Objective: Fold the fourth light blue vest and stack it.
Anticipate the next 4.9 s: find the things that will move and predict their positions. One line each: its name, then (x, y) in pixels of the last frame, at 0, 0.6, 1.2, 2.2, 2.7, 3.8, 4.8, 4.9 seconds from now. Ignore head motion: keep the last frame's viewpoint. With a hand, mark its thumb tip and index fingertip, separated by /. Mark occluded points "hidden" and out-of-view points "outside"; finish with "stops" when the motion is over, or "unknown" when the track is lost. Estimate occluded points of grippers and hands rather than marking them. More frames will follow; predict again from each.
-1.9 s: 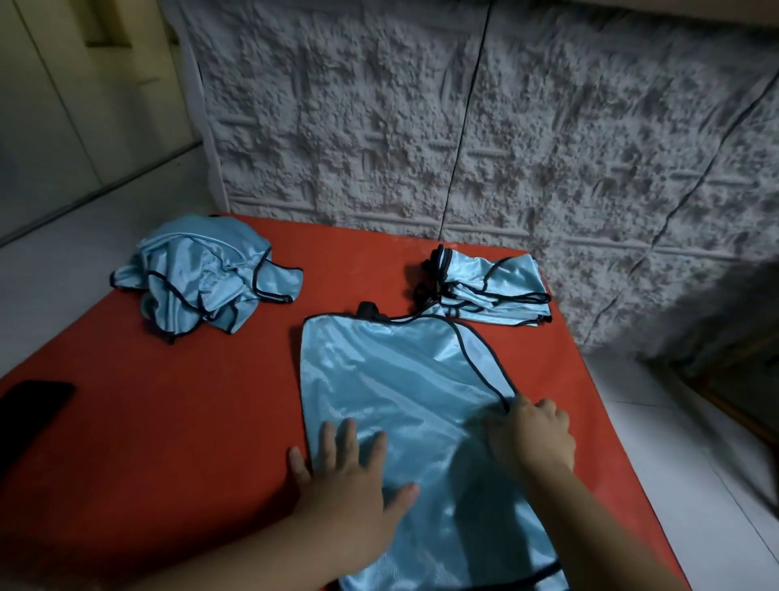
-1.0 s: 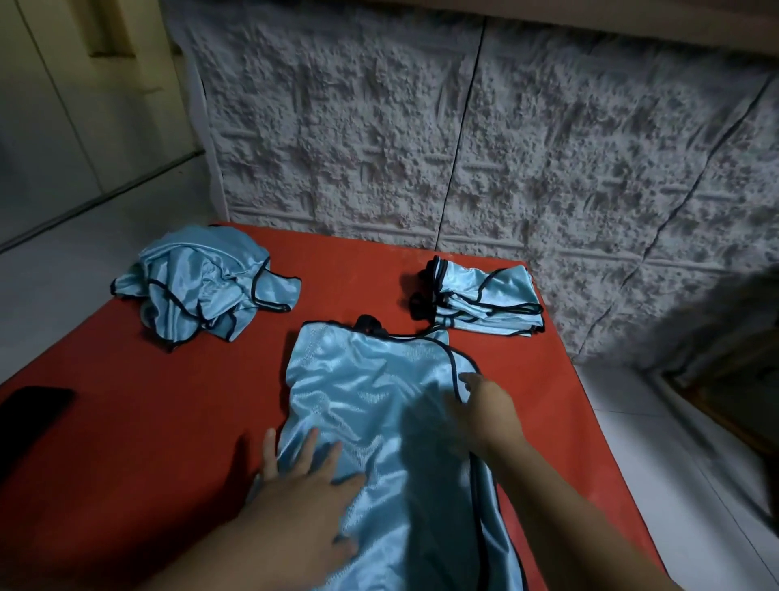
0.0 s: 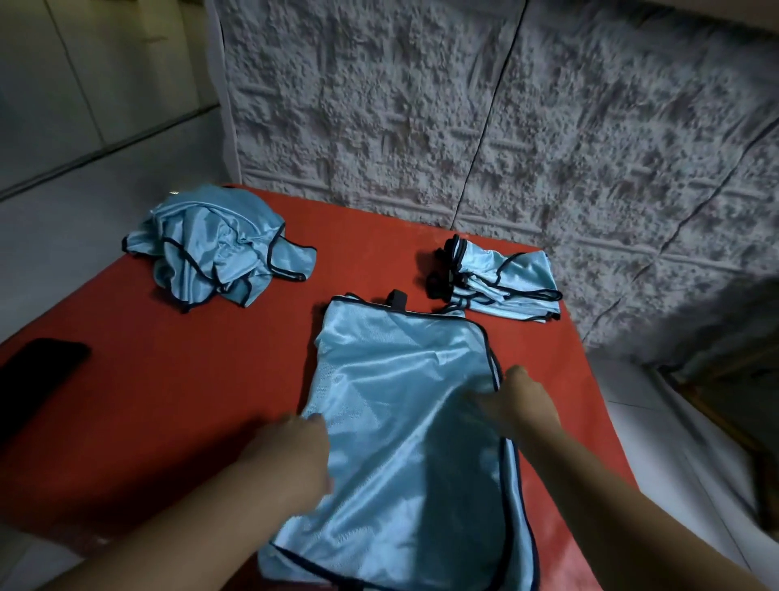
light blue vest with black trim: (408, 439) (406, 458) (413, 473) (416, 457) (406, 475) (405, 426) (403, 414) (399, 412)
left hand: (337, 482)/(314, 443) outside/(288, 570) (281, 575)/(268, 555) (278, 581)/(297, 541) outside/(300, 582) (330, 352)/(333, 359) (390, 380)/(390, 375) (397, 386)/(397, 370)
right hand: (463, 394)/(507, 392) (486, 571)/(544, 551) (513, 551)/(506, 564) (509, 570)/(512, 556) (518, 585)/(499, 582) (497, 333)/(487, 350) (415, 370)/(409, 367) (403, 377)/(398, 358)

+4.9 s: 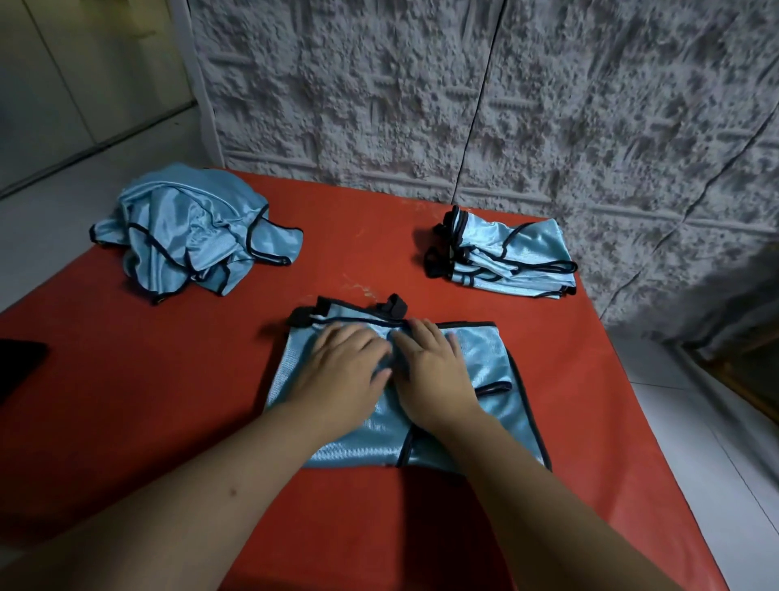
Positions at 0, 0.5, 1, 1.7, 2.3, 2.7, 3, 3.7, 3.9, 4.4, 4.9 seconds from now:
light blue vest with black trim: (392, 400) (399, 381) (360, 413) (382, 457) (381, 460) (383, 466) (388, 484) (385, 396) (382, 396) (374, 394) (376, 394)
left hand: (388, 370)/(388, 354) (340, 328)/(352, 311) (268, 421)/(282, 390) (258, 569)/(339, 494) (265, 576)/(310, 533) (279, 553)/(298, 544) (294, 571)/(280, 560) (337, 329)/(315, 303) (348, 346)/(339, 319) (317, 314)/(282, 314) (329, 332)/(334, 343)
right hand: (395, 360)/(390, 340) (355, 433)/(348, 417) (391, 503)/(367, 492) outside/(431, 551) outside/(431, 555) (487, 579)/(453, 546) (497, 577)/(473, 561) (466, 359)/(466, 370) (462, 350)/(461, 357) (418, 402)/(417, 383) (418, 401)/(413, 389)

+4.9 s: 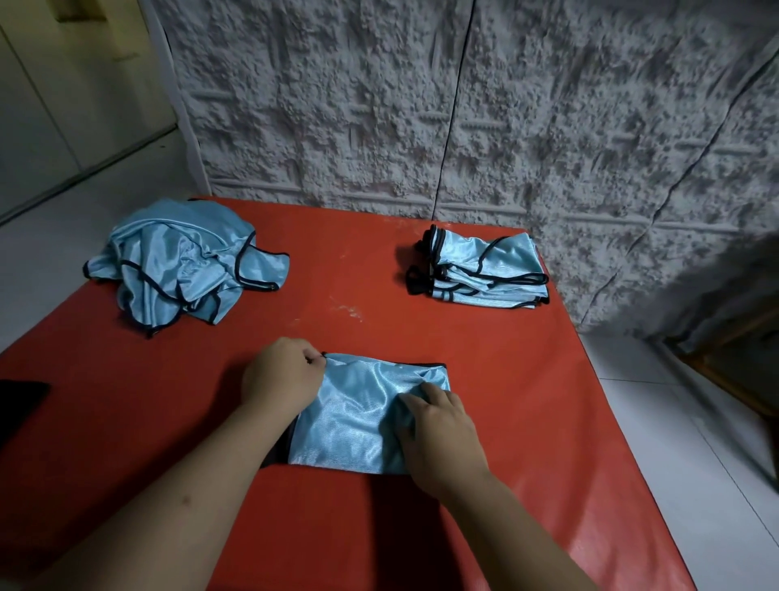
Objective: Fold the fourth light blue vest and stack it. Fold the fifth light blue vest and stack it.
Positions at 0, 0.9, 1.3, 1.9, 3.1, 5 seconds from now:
light blue vest with black trim: (363, 412) (370, 407) (384, 397) (395, 407) (498, 232) (498, 256)
left hand: (317, 355)/(322, 366) (343, 396)/(297, 388) (353, 382)/(337, 383) (374, 395)/(368, 390) (466, 226)/(464, 215) unknown
right hand: (402, 416)/(398, 404) (434, 413)/(457, 414) (447, 396)/(455, 405) (457, 412)/(459, 399) (544, 231)/(551, 223) unknown

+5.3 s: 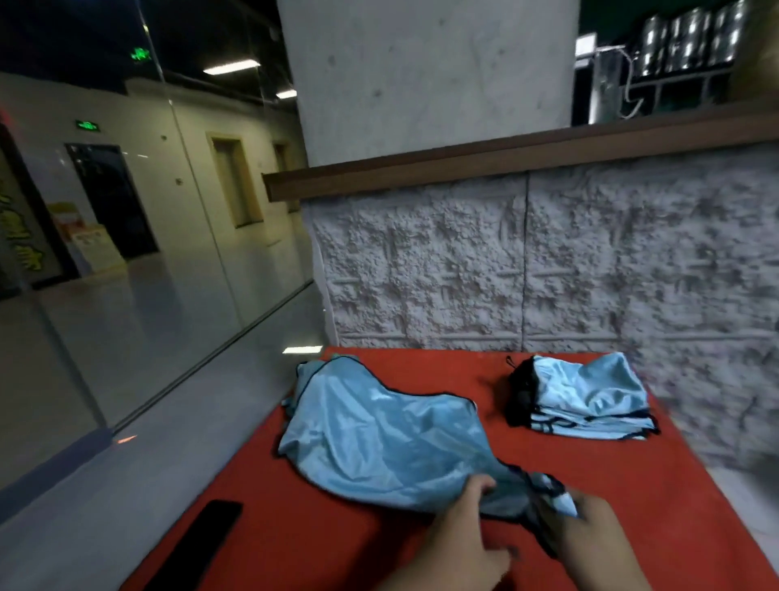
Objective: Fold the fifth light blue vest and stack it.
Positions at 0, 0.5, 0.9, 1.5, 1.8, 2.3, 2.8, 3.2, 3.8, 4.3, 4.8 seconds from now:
light blue vest with black trim: (396, 448) (414, 465) (425, 460) (417, 437) (418, 436) (430, 458) (444, 462) (449, 426) (463, 443) (443, 516) (442, 534)
left hand: (517, 545)/(505, 488) (562, 497)/(588, 461) (529, 399)/(540, 388) (390, 310)/(411, 303) (357, 321)/(364, 313) (350, 344)/(360, 333) (354, 340)/(371, 334) (300, 239)/(315, 242) (309, 232)/(311, 227) (377, 360)/(365, 360) (376, 370)/(364, 350)

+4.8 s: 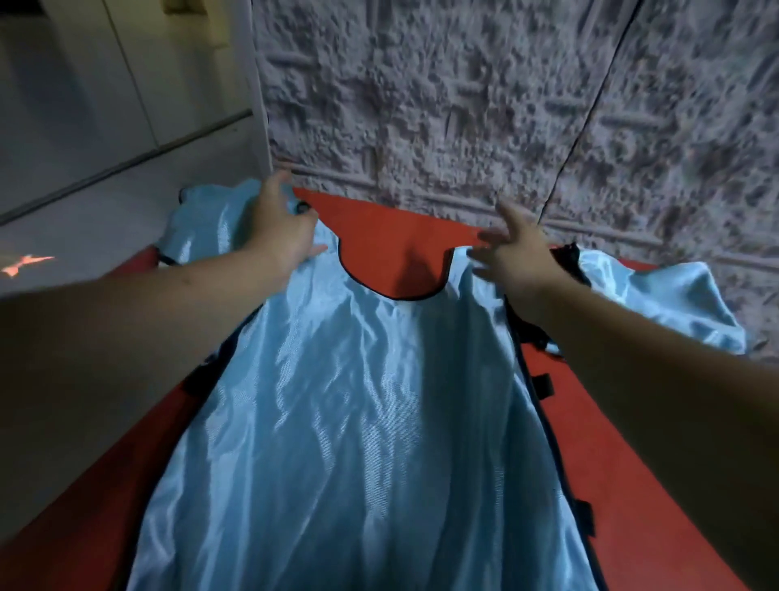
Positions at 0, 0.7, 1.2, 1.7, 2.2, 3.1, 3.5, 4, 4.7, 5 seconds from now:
light blue vest with black trim: (371, 433) (373, 546) (378, 550) (410, 577) (430, 568) outside outside outside hidden hidden
left hand: (315, 215)/(296, 173) outside/(234, 554) outside outside outside outside outside outside unknown
right hand: (478, 254)/(500, 205) outside outside outside outside outside outside outside unknown

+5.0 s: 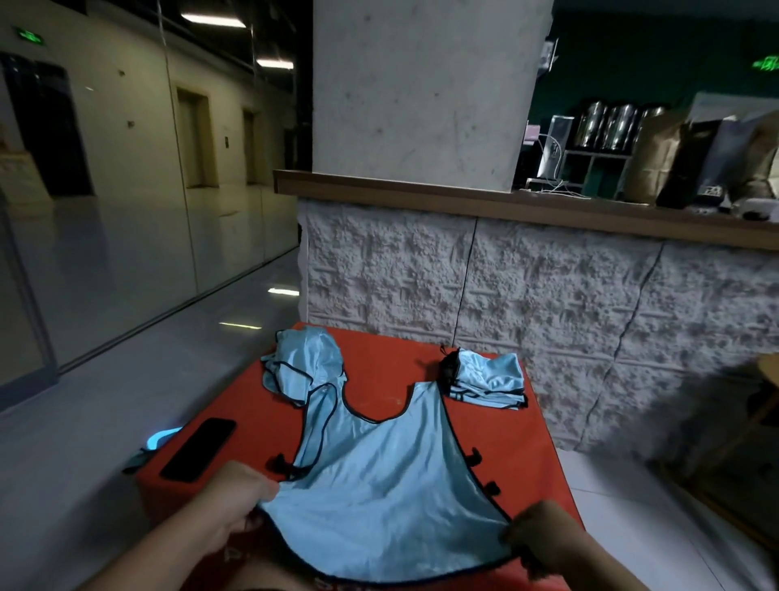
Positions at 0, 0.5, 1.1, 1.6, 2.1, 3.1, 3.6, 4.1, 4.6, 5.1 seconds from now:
light blue vest with black trim: (383, 487) (384, 472) (384, 452) (408, 466) (387, 532) (387, 505) (389, 502) (407, 478) (408, 469) (407, 457)
left hand: (273, 500)/(276, 498) (272, 475)/(278, 466) (242, 466)/(276, 441) (266, 452)/(271, 463) (258, 467)/(268, 459) (322, 447)/(311, 449) (330, 437)/(327, 438) (355, 403)/(352, 403) (391, 423)/(389, 406) (381, 428)/(374, 416)
right hand: (505, 548)/(510, 550) (506, 477)/(497, 475) (536, 468)/(509, 454) (565, 497)/(550, 492) (544, 484)/(537, 479) (472, 459)/(473, 465) (475, 456)/(477, 462) (486, 423)/(485, 426) (440, 427)/(455, 414) (430, 442)/(443, 425)

